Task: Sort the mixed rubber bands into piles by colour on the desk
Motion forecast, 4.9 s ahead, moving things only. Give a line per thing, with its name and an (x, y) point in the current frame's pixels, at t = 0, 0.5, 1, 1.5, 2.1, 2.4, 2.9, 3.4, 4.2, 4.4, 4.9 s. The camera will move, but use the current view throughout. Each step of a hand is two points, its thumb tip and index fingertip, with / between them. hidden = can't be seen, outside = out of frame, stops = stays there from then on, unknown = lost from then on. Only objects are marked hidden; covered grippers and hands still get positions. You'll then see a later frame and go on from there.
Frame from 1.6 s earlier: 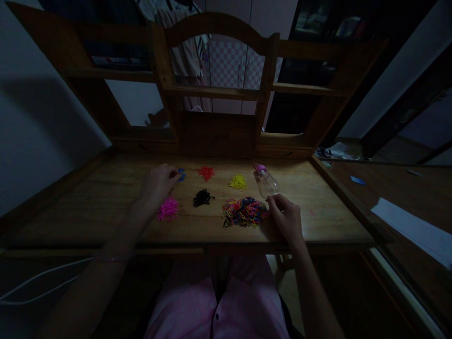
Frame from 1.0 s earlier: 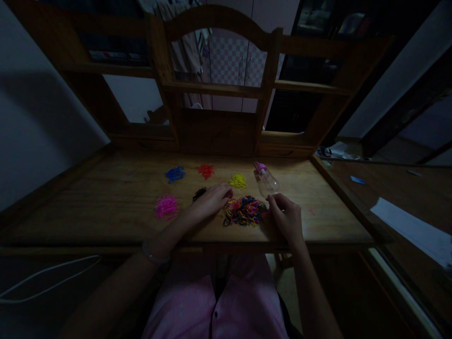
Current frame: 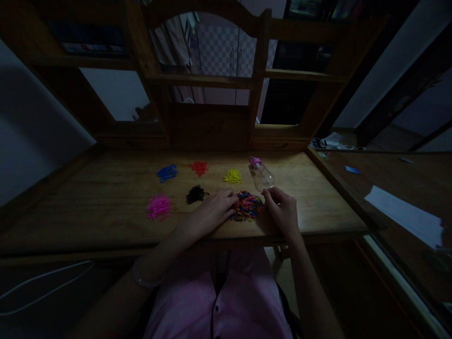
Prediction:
yellow rubber band: hidden hidden hidden hidden (251, 216) (245, 203) (249, 201) (244, 199) (230, 170) (229, 171) hidden
left hand: (236, 211)/(239, 211) (239, 206)/(239, 208) (245, 214)/(242, 214) (252, 220)/(252, 221) (247, 216)/(247, 217) (244, 208)/(240, 206) (249, 204)/(245, 203) (246, 202)/(240, 200) (228, 171)/(231, 170) (229, 171)/(231, 172) (255, 194)/(255, 194)
right hand: (266, 192)/(263, 196) (267, 192)/(263, 197) (267, 192)/(263, 196) (267, 192)/(264, 197) (267, 192)/(264, 197) (263, 195)/(261, 198) (254, 204)/(250, 200) (259, 201)/(256, 200) (260, 199)/(257, 200) stops

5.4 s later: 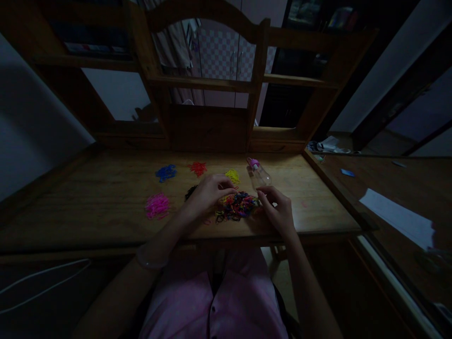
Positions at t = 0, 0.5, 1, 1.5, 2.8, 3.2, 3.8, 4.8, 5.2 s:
red rubber band: hidden (232, 200) (230, 192) (230, 191) (233, 191) (231, 194) (232, 192) (227, 187) hidden
left hand: (237, 191)/(236, 192) (232, 204)/(235, 204) (232, 192)/(229, 193) (230, 191)/(230, 190) (233, 191)/(232, 189) (232, 194)/(234, 191) (231, 195)/(234, 191) (226, 188)/(227, 186) unknown

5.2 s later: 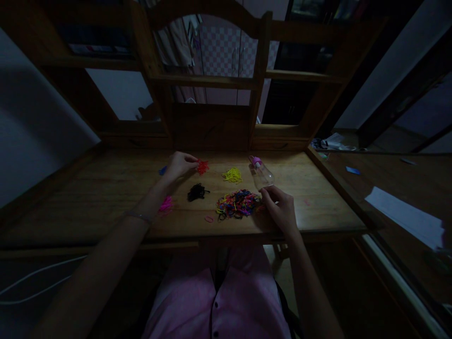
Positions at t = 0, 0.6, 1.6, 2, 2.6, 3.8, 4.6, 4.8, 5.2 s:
small bunch of red rubber bands: hidden hidden hidden (233, 200) (228, 194) (240, 195) (246, 192) (243, 190) (215, 171)

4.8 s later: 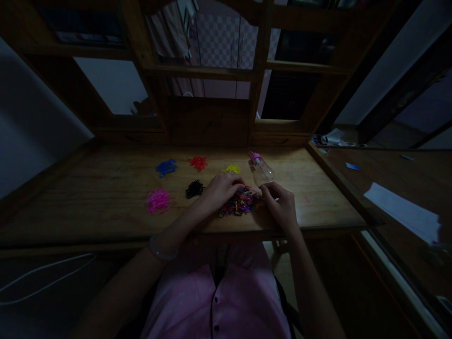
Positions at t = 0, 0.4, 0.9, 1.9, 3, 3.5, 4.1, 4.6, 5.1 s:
small bunch of red rubber bands: (243, 186) (213, 168) hidden hidden hidden hidden hidden hidden hidden
pink rubber band: (208, 217) (208, 217) (208, 217) hidden hidden (179, 184) hidden hidden hidden
left hand: (244, 185)/(246, 188) (217, 168)/(218, 170) (215, 179)/(218, 176) (216, 197)/(218, 198) (251, 204)/(254, 207) (181, 184)/(180, 184) (167, 189)/(171, 185) (214, 200)/(221, 198) (212, 200)/(219, 200)
right hand: (264, 188)/(261, 191) (264, 188)/(261, 191) (264, 188)/(261, 191) (263, 188)/(260, 191) (264, 188)/(260, 191) (264, 188)/(260, 192) (251, 198)/(248, 194) (253, 194)/(253, 193) (248, 207)/(245, 202)

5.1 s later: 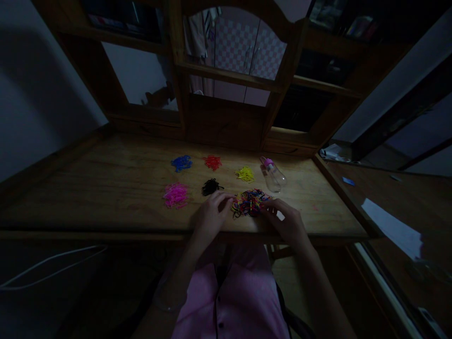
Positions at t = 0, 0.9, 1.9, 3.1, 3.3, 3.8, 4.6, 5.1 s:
pink rubber band: hidden hidden hidden (275, 199) (270, 194) (181, 187) hidden hidden
right hand: (266, 210)/(262, 205) (266, 205)/(263, 204) (264, 206)/(263, 203) (276, 200)/(275, 198) (271, 193)/(273, 193) (188, 188)/(185, 191) (252, 190)/(246, 188) (241, 197)/(235, 195)

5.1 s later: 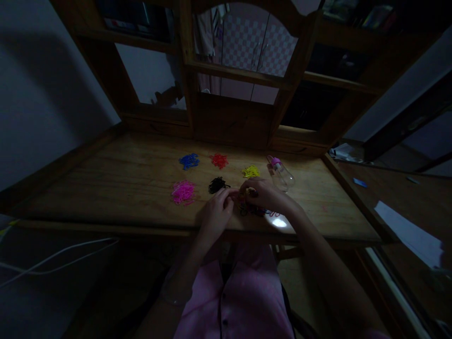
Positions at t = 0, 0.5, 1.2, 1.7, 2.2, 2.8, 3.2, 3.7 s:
yellow rubber band: (240, 195) (245, 188) (239, 188) (236, 187) (230, 186) (227, 185) (254, 172) hidden
left hand: (231, 200)/(241, 193) (231, 199)/(241, 194) (232, 199)/(240, 195) (230, 197)/(237, 191) (219, 197)/(223, 191) (222, 197)/(224, 187) stops
right hand: (248, 196)/(241, 193) (252, 192)/(245, 187) (246, 194)/(247, 192) (249, 191)/(248, 188) (240, 192)/(237, 188) (235, 192)/(232, 191) (256, 175)/(254, 171) (243, 208)/(240, 205)

